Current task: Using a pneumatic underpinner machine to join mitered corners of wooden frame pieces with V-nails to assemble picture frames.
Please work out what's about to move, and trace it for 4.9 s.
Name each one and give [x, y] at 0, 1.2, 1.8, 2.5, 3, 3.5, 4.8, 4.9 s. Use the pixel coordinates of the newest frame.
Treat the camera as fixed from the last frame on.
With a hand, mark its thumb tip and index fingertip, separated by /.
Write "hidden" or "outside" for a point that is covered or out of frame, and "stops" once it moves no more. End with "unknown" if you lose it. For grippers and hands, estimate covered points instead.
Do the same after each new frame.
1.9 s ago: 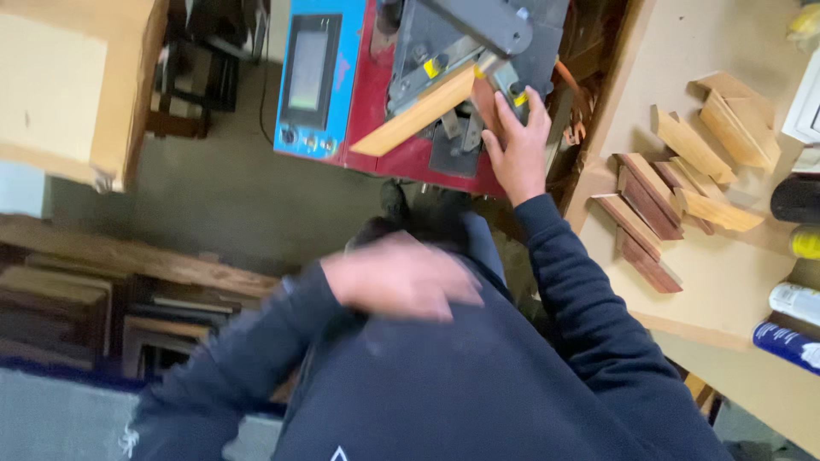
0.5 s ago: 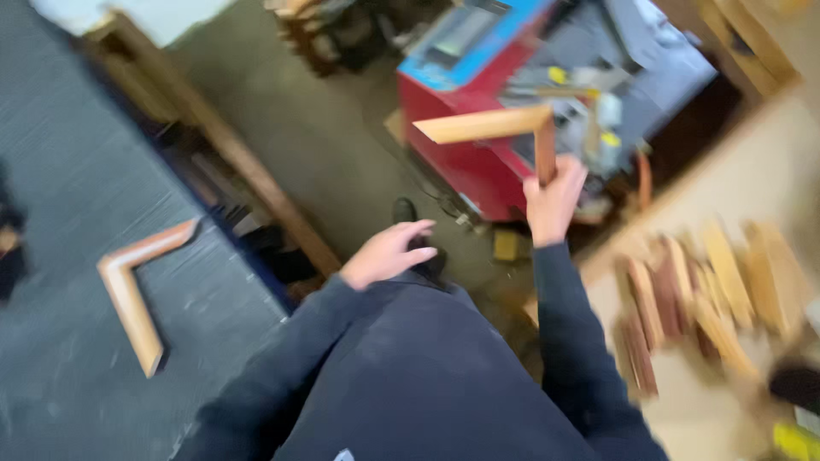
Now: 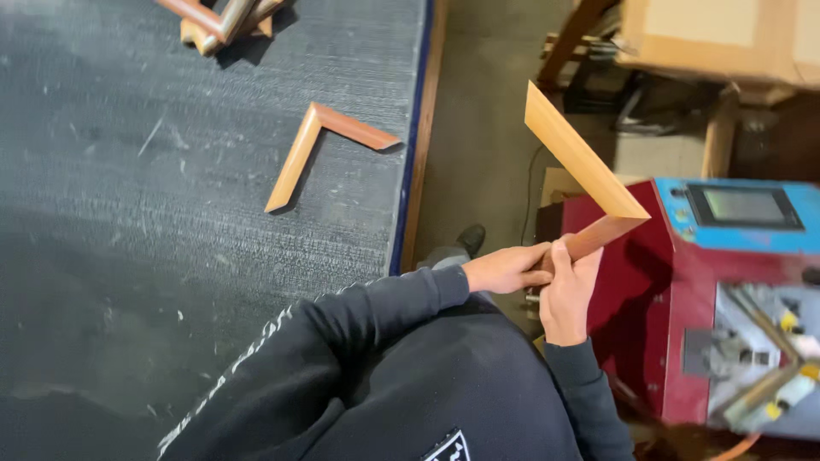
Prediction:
L-shaped two-tone wooden frame half: [602, 186] [679, 354] [691, 415] [734, 396] [741, 397] [744, 395] [762, 394] [761, 394]
L-shaped two-tone wooden frame half: [309, 132] [329, 144] [578, 261] [691, 332] [689, 328] [708, 333] [745, 347] [746, 348]
left hand: [554, 279]/[556, 262] [348, 134]/[355, 113] [583, 231]/[621, 224] [716, 300]/[755, 312] [716, 303]/[759, 317] [758, 321]/[798, 337] [767, 334]/[807, 344] [768, 333]/[807, 344]
right hand: [559, 245]/[585, 236] [659, 349]/[720, 344] [667, 413]/[722, 421] [695, 398]/[748, 406] [704, 397]/[762, 406] [710, 402]/[762, 408] [735, 401]/[770, 412] [734, 400]/[769, 410]

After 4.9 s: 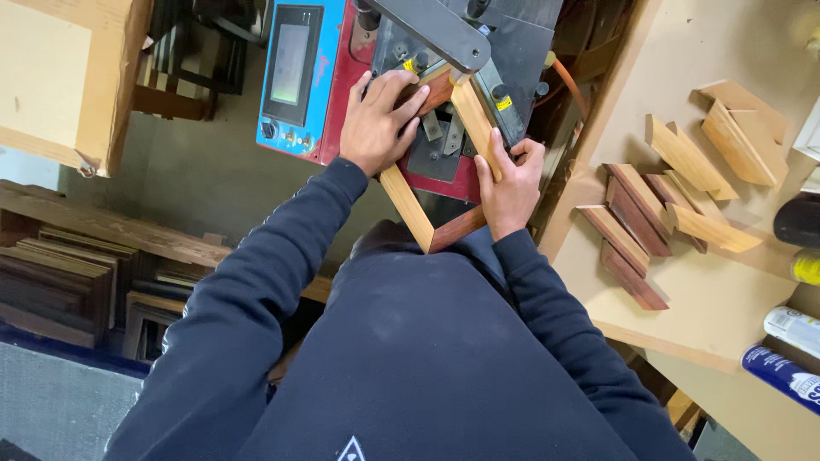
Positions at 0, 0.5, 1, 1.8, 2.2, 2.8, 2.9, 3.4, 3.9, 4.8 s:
L-shaped two-tone wooden frame half: [479, 132] [477, 132] [473, 130] [476, 139] [447, 176] [322, 306] [304, 319] [365, 219] [392, 189] [392, 187]
L-shaped two-tone wooden frame half: [400, 192] [401, 199] [383, 174] [381, 179] [343, 178] [273, 217] [291, 218] [440, 159] [475, 139] [474, 135]
left hand: [414, 116]/[425, 90] [379, 126]/[386, 115] [426, 256]/[426, 256] [434, 259]/[434, 265] [370, 254]/[377, 250] [226, 246]/[239, 233] [235, 223]/[240, 230] [339, 187]/[337, 144] [362, 145]/[380, 122] [351, 141]/[403, 118]
right hand: [482, 157]/[494, 133] [479, 157]/[492, 133] [478, 152]/[491, 128] [481, 172]/[492, 138] [444, 219]/[461, 192] [365, 212]/[308, 176] [364, 214]/[321, 184] [452, 200]/[456, 158] [480, 175]/[490, 134] [479, 173]/[490, 134]

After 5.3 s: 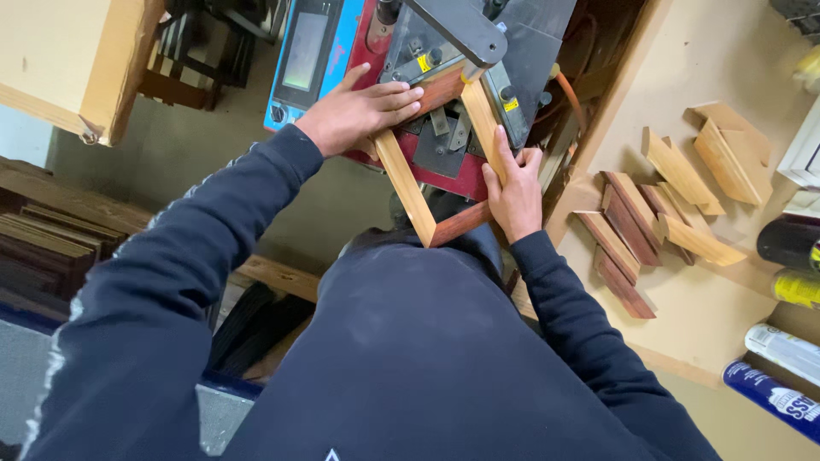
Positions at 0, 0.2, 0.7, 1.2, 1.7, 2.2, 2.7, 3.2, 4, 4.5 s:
L-shaped two-tone wooden frame half: [401, 177] [400, 178] [401, 177] [401, 179] [403, 178] [397, 161] [394, 164] [318, 275] outside outside
L-shaped two-tone wooden frame half: [484, 128] [484, 128] [486, 133] [484, 127] [485, 134] [483, 132] [483, 141] [422, 244] outside outside
left hand: [370, 128]/[419, 103] [374, 139]/[419, 103] [372, 132]/[422, 105] [373, 153]/[419, 105] [364, 134]/[415, 108] [427, 227]/[429, 228] [437, 240]/[436, 239] [380, 311]/[377, 297] outside outside
right hand: [486, 165]/[501, 127] [486, 166]/[501, 127] [488, 166]/[501, 127] [486, 166]/[500, 127] [486, 168]/[501, 130] [481, 166]/[496, 129] [487, 171]/[502, 135] [429, 296]/[430, 273] [270, 345]/[234, 339] [217, 267]/[193, 259]

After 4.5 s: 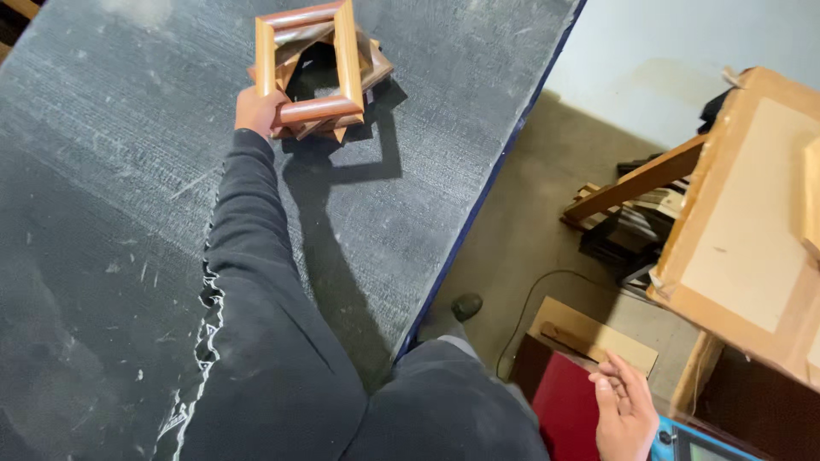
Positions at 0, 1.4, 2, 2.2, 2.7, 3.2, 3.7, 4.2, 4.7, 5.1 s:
L-shaped two-tone wooden frame half: [347, 58] [337, 91] [385, 47] [385, 47] hidden hidden hidden hidden hidden hidden
light wooden moulding piece: [811, 192] [811, 192] [811, 192] [811, 192] outside [792, 260] outside outside outside outside
left hand: [284, 100]/[281, 100] [257, 93]/[245, 83] [349, 45]/[343, 6] [579, 118]/[617, 104] [801, 227]/[817, 234] [744, 236]/[758, 234] [620, 447]/[657, 460] outside outside outside
right hand: [603, 379]/[609, 355] [581, 341]/[575, 320] [586, 373]/[586, 351] [599, 403]/[602, 379] outside outside outside outside outside outside

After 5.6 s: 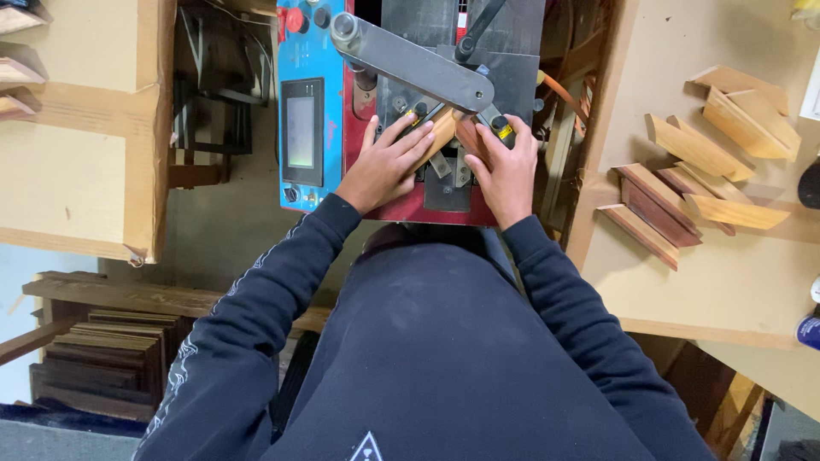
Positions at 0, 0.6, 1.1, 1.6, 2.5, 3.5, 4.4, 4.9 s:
light wooden moulding piece: [416, 149] [421, 146] [420, 148] [419, 147] [422, 135] [419, 142] [402, 169] [408, 198]
short reddish-brown moulding piece: [473, 141] [474, 138] [472, 140] [473, 141] [476, 140] [475, 145] [479, 160] [481, 178]
left hand: [410, 175]/[436, 135] [410, 176]/[437, 136] [416, 169]/[440, 134] [415, 172]/[436, 137] [417, 168]/[437, 135] [417, 165]/[438, 137] [375, 200]/[376, 173] [385, 225]/[388, 189]
right hand: [467, 155]/[479, 126] [463, 153]/[478, 127] [461, 149]/[477, 124] [471, 158]/[477, 127] [469, 154]/[476, 126] [468, 153]/[475, 127] [496, 189]/[497, 155] [498, 205]/[499, 172]

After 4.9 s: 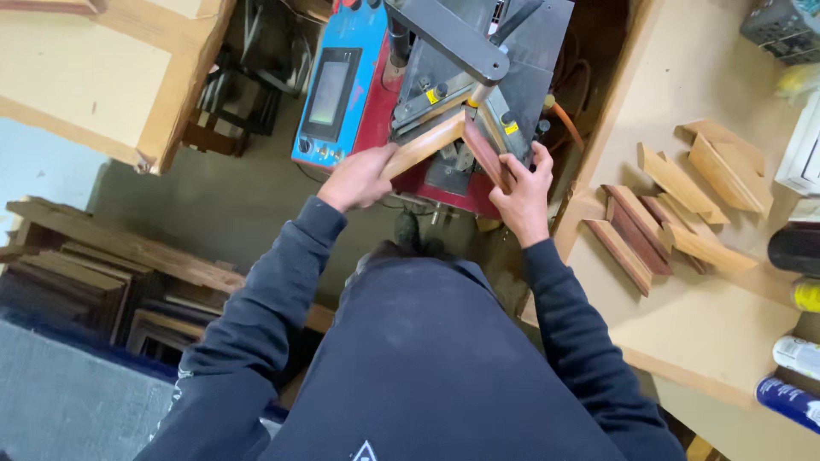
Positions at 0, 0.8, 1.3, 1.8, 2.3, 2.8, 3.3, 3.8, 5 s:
light wooden moulding piece: [416, 149] [286, 345] outside outside hidden hidden hidden hidden hidden
short reddish-brown moulding piece: [486, 155] [315, 272] [141, 433] outside hidden hidden hidden hidden hidden
long reddish-brown moulding piece: hidden hidden outside outside [3, 68] [332, 199] [415, 154] [417, 142] [399, 127]
short reddish-brown moulding piece: [619, 254] [619, 254] [619, 254] [619, 254] [619, 254] [619, 254] [609, 248] [604, 243] [486, 156]
left hand: [387, 185]/[397, 153] [273, 271]/[290, 269] outside outside [32, 209]/outside [315, 221]/[331, 194] [366, 183]/[383, 150] [377, 174]/[391, 148] [383, 168]/[398, 150]
right hand: [496, 192]/[502, 158] [357, 284]/[310, 267] [162, 130]/[133, 105] [103, 30]/outside [159, 88]/[146, 85] [455, 240]/[460, 234] [622, 283]/[637, 259] [623, 275]/[627, 253] [487, 183]/[496, 153]

